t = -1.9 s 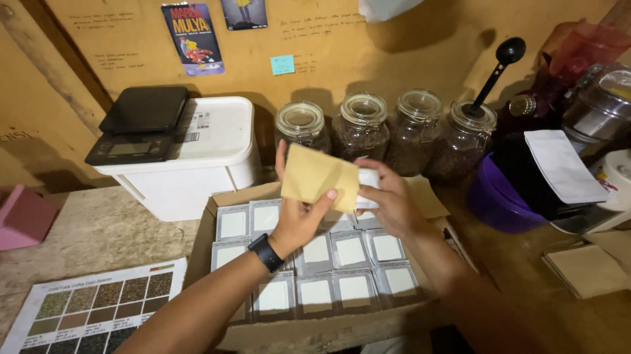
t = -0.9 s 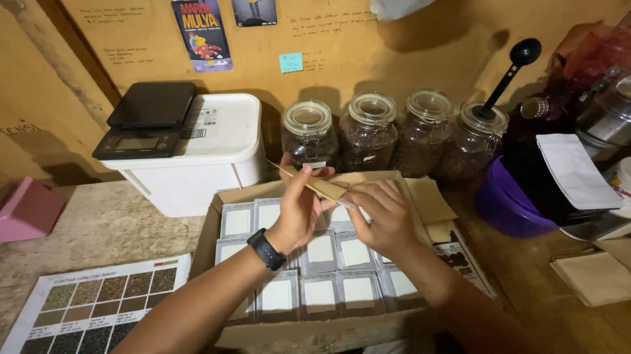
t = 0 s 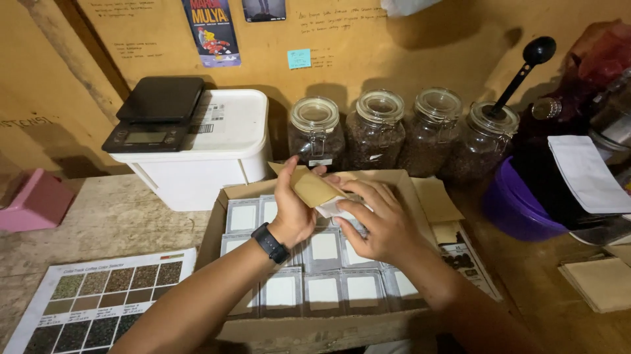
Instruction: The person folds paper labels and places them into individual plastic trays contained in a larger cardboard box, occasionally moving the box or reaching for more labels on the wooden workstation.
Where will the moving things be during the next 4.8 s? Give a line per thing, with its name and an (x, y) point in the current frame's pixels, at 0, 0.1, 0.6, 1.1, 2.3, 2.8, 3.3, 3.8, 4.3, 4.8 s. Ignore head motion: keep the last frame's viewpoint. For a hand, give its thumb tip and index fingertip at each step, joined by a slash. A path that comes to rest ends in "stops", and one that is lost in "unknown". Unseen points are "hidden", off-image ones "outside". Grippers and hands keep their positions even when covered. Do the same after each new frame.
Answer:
kraft paper pouch: (310, 185) (309, 186) (319, 190) (348, 183) (348, 193) (393, 179) outside (615, 281) (612, 275) (602, 279)
left hand: (293, 161)/(298, 158) (294, 162)/(300, 158) (308, 167)/(314, 158) (324, 171)/(329, 162) (340, 174)/(344, 174) (321, 169)/(323, 162) (340, 189)/(342, 175) (342, 194)/(343, 182) (349, 199)/(352, 188) (348, 200)/(356, 186)
right hand: (338, 214)/(336, 205) (334, 218)/(334, 204) (337, 213)/(342, 207) (371, 186)/(367, 181) (359, 195)/(368, 202) (406, 194)/(404, 198) (629, 286)/(627, 290) (621, 302)/(625, 295) (583, 290)/(608, 286) (473, 245)/(473, 234)

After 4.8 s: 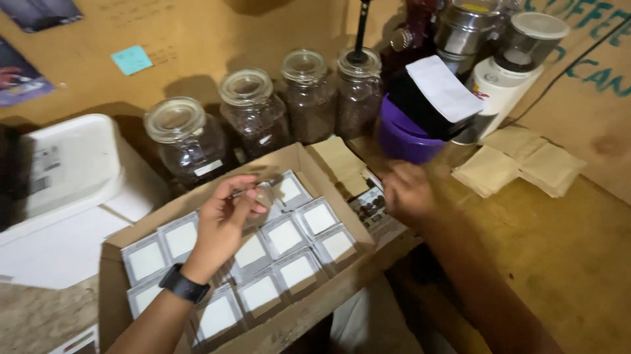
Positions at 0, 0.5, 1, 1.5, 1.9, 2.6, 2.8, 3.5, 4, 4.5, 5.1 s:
kraft paper pouch: (338, 159) (338, 159) (312, 160) (278, 180) (264, 171) (232, 187) (235, 188) (248, 194) (242, 186) (207, 192) (205, 196)
left hand: (250, 194)/(254, 177) (254, 194)/(255, 175) (252, 194)/(254, 174) (251, 189)/(250, 188) (238, 180)/(238, 181) (238, 186)/(244, 187) (242, 186)/(245, 187) (247, 193)/(246, 197) (231, 185)/(245, 188) (192, 177)/(196, 152) (211, 191)/(188, 148)
right hand: (383, 185)/(381, 175) (351, 179)/(347, 175) (337, 146)/(343, 165) (294, 177)/(305, 168) (288, 172)/(297, 150) (240, 203)/(249, 186) (241, 199)/(246, 188) (262, 188)/(258, 190) (256, 187)/(248, 189) (243, 216)/(234, 207) (236, 238)/(238, 225)

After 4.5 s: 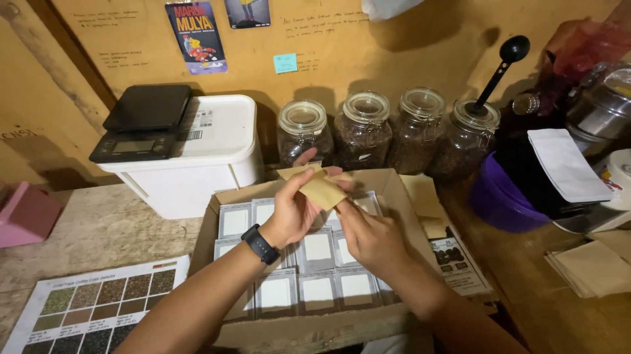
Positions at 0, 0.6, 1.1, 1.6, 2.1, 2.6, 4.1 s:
kraft paper pouch: (315, 187) (314, 189) (317, 192) (323, 195) (333, 192) (298, 167) (298, 165)
white drip coffee sachet: (373, 217) (373, 217) (373, 217) (373, 217) (373, 217) (373, 217) (350, 190)
left hand: (311, 170)/(315, 151) (325, 186)/(314, 146) (330, 189)/(316, 145) (338, 196)/(335, 154) (343, 198)/(328, 148) (299, 155)/(280, 140) (296, 153)/(276, 135)
right hand: (339, 218)/(334, 207) (324, 235)/(329, 224) (323, 235)/(331, 227) (324, 238)/(334, 232) (326, 238)/(337, 226) (350, 216)/(344, 215) (348, 179)/(352, 171)

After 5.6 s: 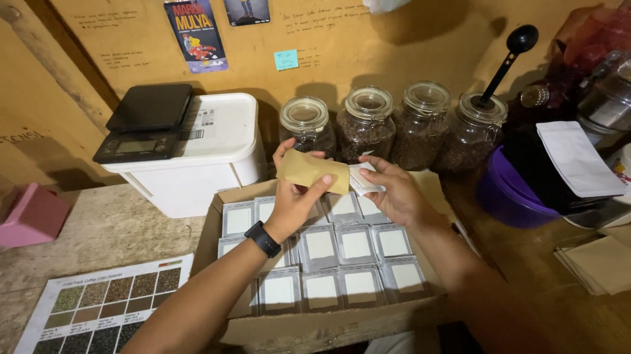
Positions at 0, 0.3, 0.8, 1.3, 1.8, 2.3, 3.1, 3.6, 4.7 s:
kraft paper pouch: (314, 172) (316, 174) (314, 172) (319, 175) (320, 175) (325, 177) (336, 152) (299, 168) (300, 176)
white drip coffee sachet: (366, 179) (365, 182) (364, 183) (366, 182) (365, 181) (365, 181) (382, 162) (340, 188) (330, 199)
left hand: (329, 179)/(294, 142) (333, 182)/(297, 142) (328, 178)/(292, 143) (334, 184)/(298, 144) (337, 186)/(298, 146) (343, 191)/(300, 149) (335, 179)/(292, 143) (302, 161)/(286, 145) (294, 160)/(288, 147)
right hand: (361, 173)/(356, 159) (359, 176)/(354, 164) (359, 177)/(358, 164) (358, 178)/(357, 164) (359, 173)/(362, 160) (359, 172)/(365, 159) (369, 161)/(377, 156) (340, 189)/(337, 180) (344, 191)/(329, 192)

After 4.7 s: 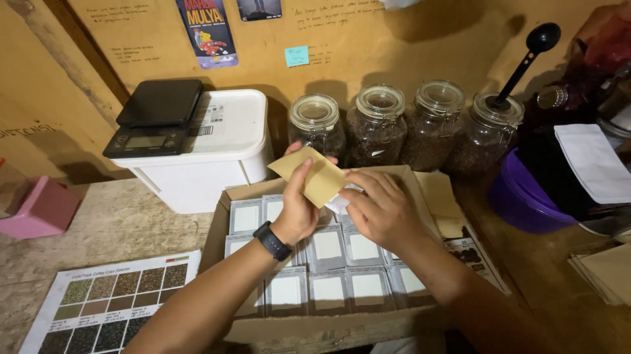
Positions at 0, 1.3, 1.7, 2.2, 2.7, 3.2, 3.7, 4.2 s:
kraft paper pouch: (310, 175) (337, 178) (360, 175) (361, 177) (355, 199) (356, 190) (341, 182) (348, 157)
left hand: (304, 159)/(298, 145) (311, 158)/(306, 155) (335, 169)/(345, 173) (363, 191)/(358, 173) (360, 188)/(350, 180) (353, 174)/(354, 176) (326, 160)/(335, 171) (349, 190)/(349, 187)
right hand: (355, 192)/(340, 193) (357, 190)/(355, 191) (374, 177)/(382, 158) (375, 169)/(403, 137) (370, 178)/(368, 183) (377, 170)/(371, 181) (350, 199)/(354, 202) (369, 171)/(372, 187)

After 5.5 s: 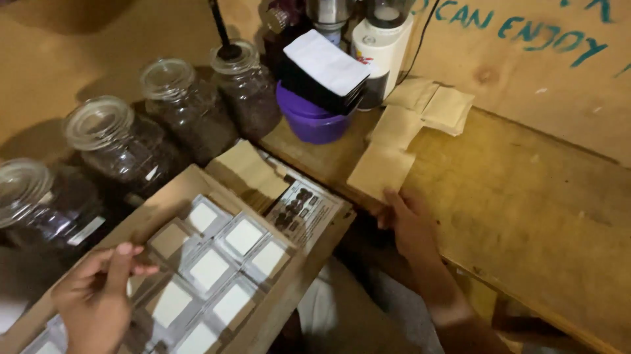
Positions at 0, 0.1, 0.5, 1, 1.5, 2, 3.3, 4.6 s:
kraft paper pouch: (381, 172) (381, 180) (374, 182) (365, 172) stops
left hand: (126, 246)/(142, 260) (128, 249)/(140, 259) (134, 247)/(142, 252) (144, 247)/(151, 251) (146, 249)/(158, 261) (136, 251)/(152, 258) (148, 253)/(153, 261) (159, 259)/(167, 264)
right hand: (384, 189)/(377, 209) (387, 193)/(380, 215) (376, 202)/(380, 194) (364, 200)/(371, 180) (364, 202)/(375, 180) (364, 202)/(374, 182) (368, 200)/(377, 180) (366, 204)/(379, 179)

